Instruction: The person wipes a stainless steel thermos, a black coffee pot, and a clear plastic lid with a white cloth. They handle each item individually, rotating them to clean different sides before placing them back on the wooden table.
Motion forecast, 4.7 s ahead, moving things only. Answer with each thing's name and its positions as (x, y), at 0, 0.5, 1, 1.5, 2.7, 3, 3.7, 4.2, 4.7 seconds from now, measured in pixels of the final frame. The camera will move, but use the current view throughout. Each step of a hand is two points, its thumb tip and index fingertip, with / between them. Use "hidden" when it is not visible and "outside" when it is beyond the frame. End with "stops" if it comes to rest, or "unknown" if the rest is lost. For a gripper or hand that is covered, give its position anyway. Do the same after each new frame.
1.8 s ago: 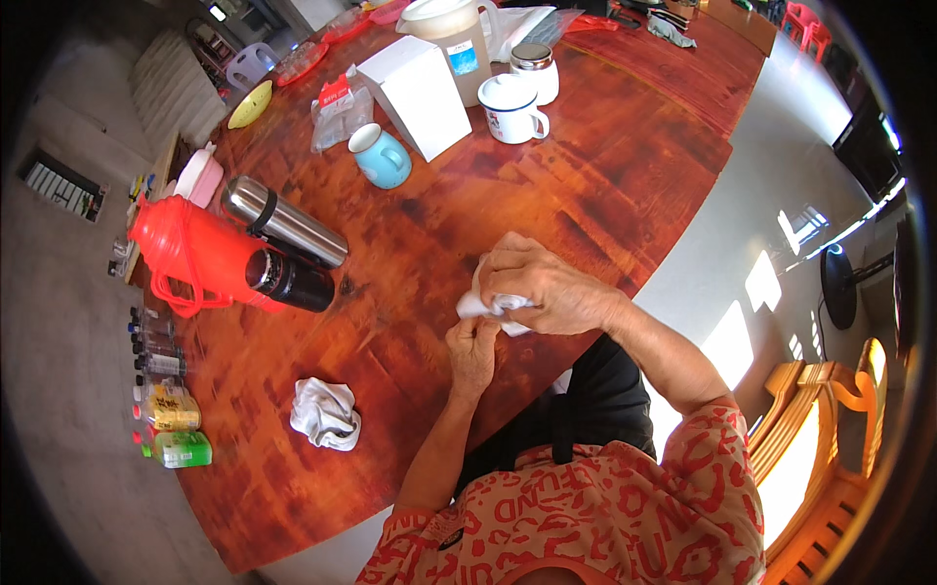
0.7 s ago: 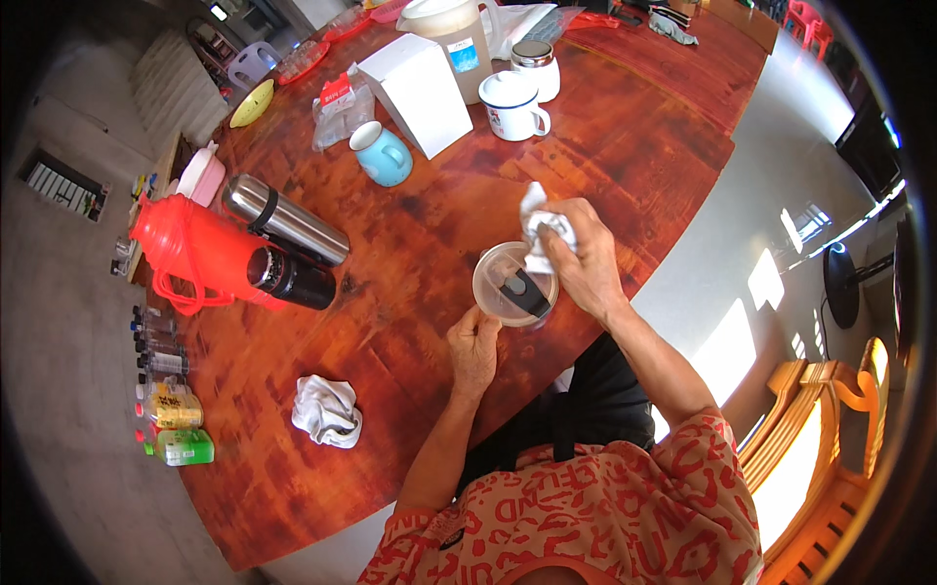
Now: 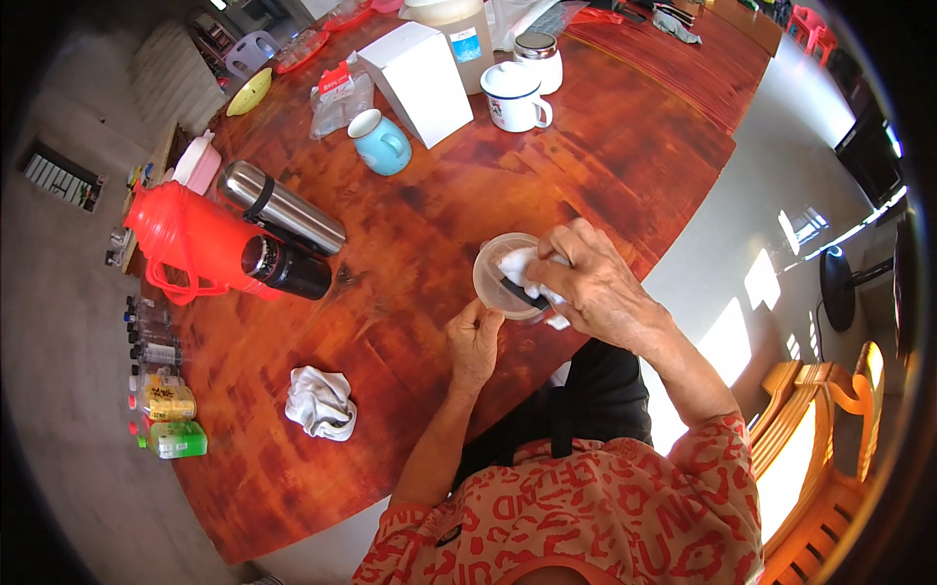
white wiping cloth: (536, 276) (480, 263) (540, 236) (536, 266) (555, 307) (558, 305) (541, 314) (578, 291) (564, 280)
clear plastic lid with black tab: (514, 275) (504, 287) (514, 274) (501, 329) (473, 337) (527, 377) (567, 378) (547, 333) (522, 303)
clear glass mug: (512, 285) (510, 295) (519, 286) (518, 333) (512, 329) (538, 350) (552, 355) (531, 328) (515, 304)
left hand: (499, 306)/(487, 326) (501, 305)/(492, 325) (497, 285)/(504, 313) (472, 331)/(487, 338) (443, 349)/(457, 309) (502, 381)/(497, 368) (548, 385)/(513, 386) (529, 345)/(490, 367) (493, 323)/(488, 351)
right hand: (550, 289)/(533, 271) (498, 281)/(480, 262) (537, 249)/(530, 224) (536, 284)/(533, 264) (554, 320)/(558, 294) (567, 321)/(556, 302) (550, 325)/(538, 314) (578, 295)/(569, 279) (554, 294)/(559, 270)

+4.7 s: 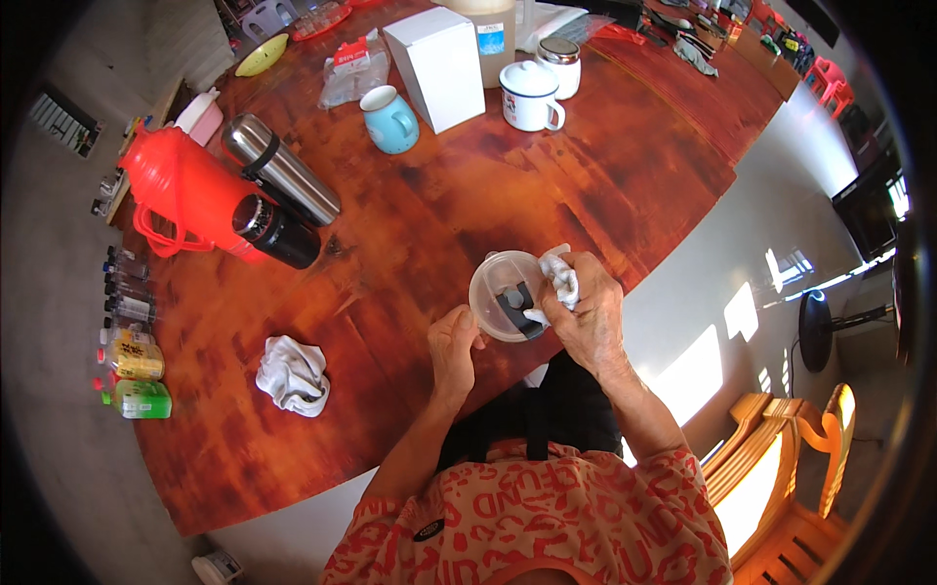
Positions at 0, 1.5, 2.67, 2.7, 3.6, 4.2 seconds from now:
white wiping cloth: (558, 278) (542, 271) (574, 300) (577, 299) (556, 309) (597, 264)
clear plastic lid with black tab: (512, 295) (515, 294) (503, 325) (504, 323) (489, 296) (486, 286)
clear glass mug: (508, 294) (527, 306) stops
left hand: (481, 311)/(472, 340) (489, 272)/(498, 224) (522, 331)/(518, 302) (524, 329)/(518, 301) (491, 304)/(473, 279) (436, 272)/(450, 245)
right hand: (546, 290)/(554, 267) (534, 291)/(547, 257) (555, 310)/(552, 277) (554, 311)/(553, 276) (537, 310)/(533, 297) (573, 262)/(571, 244)

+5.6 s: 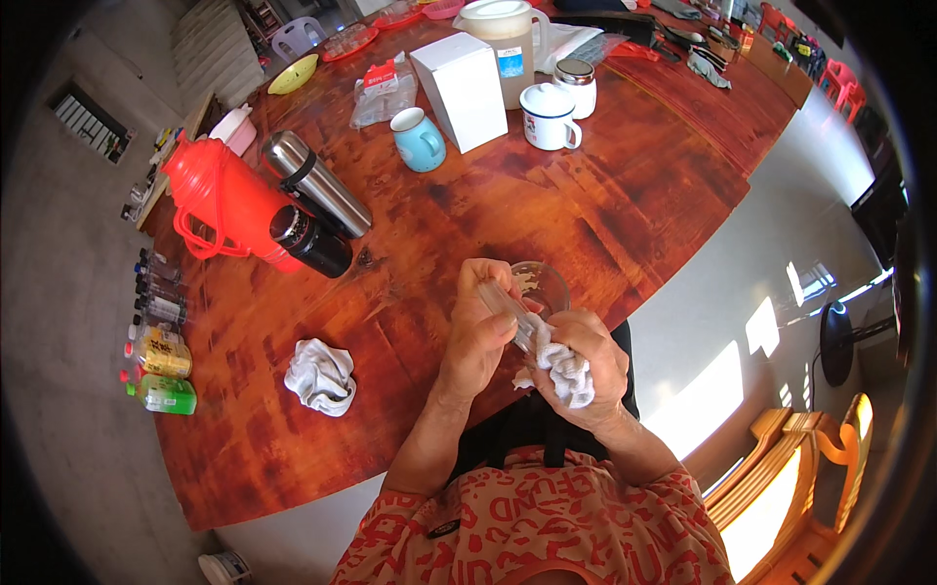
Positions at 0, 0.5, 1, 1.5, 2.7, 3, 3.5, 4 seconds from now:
white wiping cloth: (561, 366) (589, 340) (596, 322) (558, 289) (541, 346) (586, 319) (581, 303) (540, 335)
clear plastic lid with black tab: (509, 313) (532, 304) (530, 318) (524, 296) (504, 292) stops
left hand: (505, 320)/(504, 274) (514, 305)/(520, 272) (533, 319)/(529, 294) (496, 285)/(514, 274) (474, 284)/(489, 263) (473, 281)/(488, 252) (506, 298)/(509, 274) (498, 295)/(498, 272)
right hand: (520, 357)/(552, 333) (563, 341)/(580, 306) (564, 319)/(578, 291) (549, 315)/(552, 266) (532, 358)/(527, 327) (559, 329)/(581, 289) (559, 298)/(570, 256) (536, 356)/(532, 308)

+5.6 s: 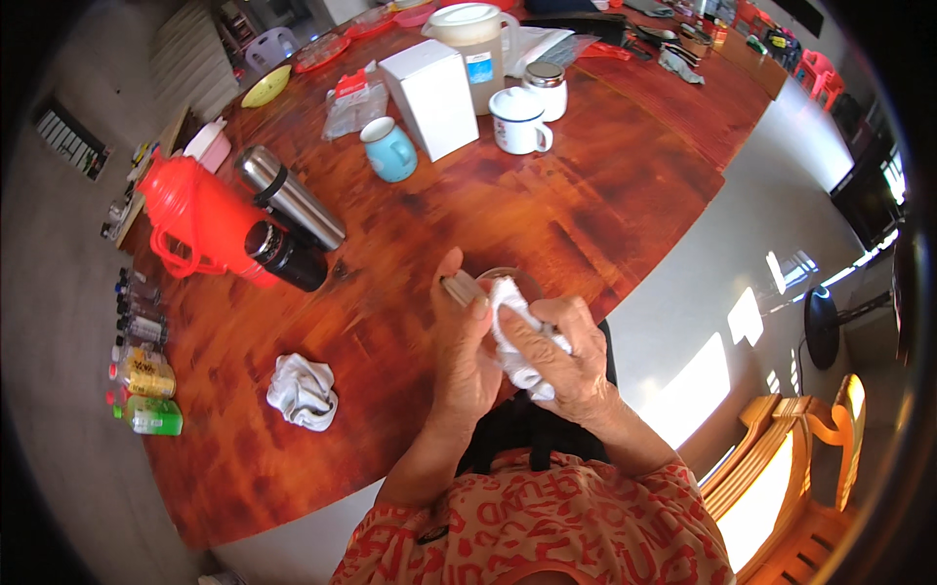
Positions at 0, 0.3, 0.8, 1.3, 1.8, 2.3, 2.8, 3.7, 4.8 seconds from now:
white wiping cloth: (521, 336) (536, 344) (550, 328) (551, 311) (515, 320) (560, 285) (574, 298) (539, 326) (514, 327)
clear plastic lid with black tab: (468, 295) (486, 314) (516, 347) (517, 326) (460, 314) (498, 302) (508, 315) (502, 306) (494, 312)
left hand: (476, 302)/(460, 256) (512, 334)/(494, 258) (532, 384)/(499, 263) (502, 359)/(497, 255) (417, 331)/(441, 248) (502, 314)/(488, 272) (519, 329)/(509, 290) (512, 319)/(499, 287) (456, 306)/(486, 289)
right hand: (509, 353)/(506, 315) (507, 356)/(511, 310) (526, 327)/(526, 295) (532, 308)/(523, 289) (502, 319)/(495, 290) (536, 294)/(536, 252) (548, 301)/(559, 281) (537, 335)/(541, 293) (525, 344)/(523, 298)

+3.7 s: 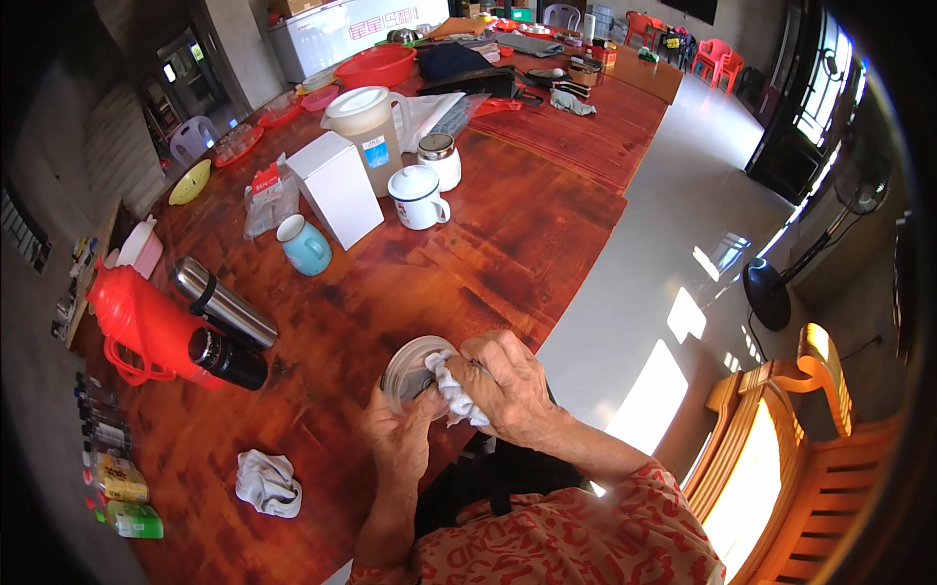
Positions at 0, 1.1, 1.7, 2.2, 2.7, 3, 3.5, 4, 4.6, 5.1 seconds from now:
white wiping cloth: (457, 389) (434, 395) (412, 404) (445, 406) (495, 394) (538, 377) (541, 380) (545, 372) (530, 403) (545, 348)
clear plastic lid with black tab: (420, 379) (415, 385) (404, 381) (429, 376) (469, 367) (474, 378) (501, 411) (503, 420) (493, 413) (491, 395)
left hand: (432, 388)/(415, 362) (379, 387)/(404, 366) (366, 396)/(395, 363) (392, 393)/(413, 357) (441, 390)/(460, 359) (451, 406)/(450, 362) (509, 438)/(502, 389) (513, 451)/(504, 406) (518, 420)/(498, 391) (494, 420)/(476, 404)
right hand: (459, 397)/(451, 361) (449, 407)/(435, 368) (429, 412)/(400, 384) (438, 410)/(436, 379) (471, 389)/(477, 356) (527, 392)/(520, 362) (520, 394)/(525, 358) (532, 393)/(519, 365) (504, 412)/(505, 378) (528, 356)/(519, 334)

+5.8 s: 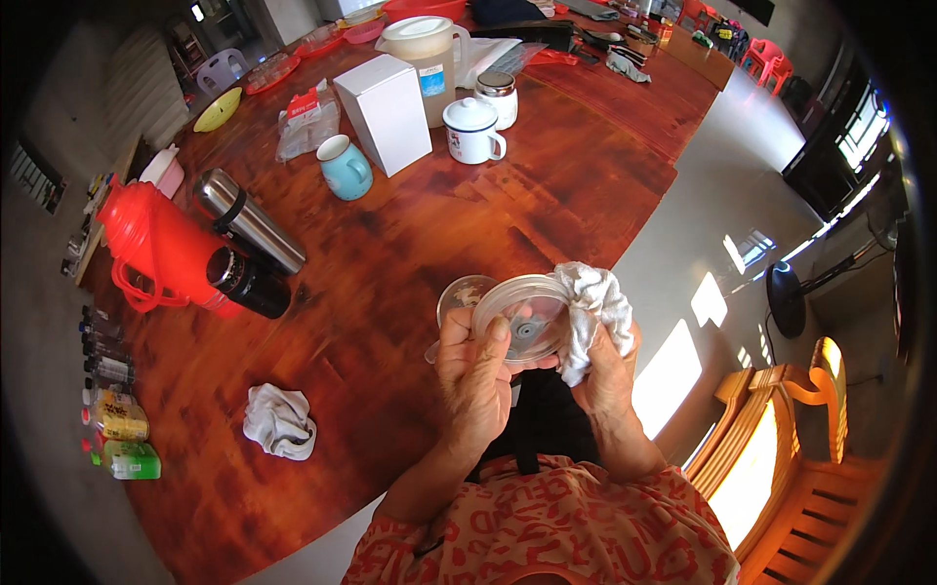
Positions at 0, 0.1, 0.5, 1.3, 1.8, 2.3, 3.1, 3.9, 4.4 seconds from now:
white wiping cloth: (593, 312) (590, 303) (567, 312) (528, 348) (535, 318) (507, 343) (479, 367) (522, 415) (578, 352)
clear plastic lid with black tab: (524, 320) (523, 322) (522, 344) (482, 306) (475, 308) (478, 312) (493, 314) (473, 307) (519, 336)
left hand: (498, 324)/(497, 311) (506, 326)/(500, 313) (517, 341)/(506, 332) (448, 316)/(467, 290) (449, 316)/(455, 296) (471, 328)/(458, 318) (435, 326)/(469, 313) (427, 316)/(445, 298) (487, 350)/(499, 326)
right hand: (584, 318)/(573, 285) (586, 303)/(563, 279) (548, 332)/(542, 298) (510, 355)/(530, 314) (521, 331)/(523, 291) (518, 348)/(516, 310) (490, 369)/(481, 337) (518, 407)/(510, 391) (558, 352)/(552, 332)

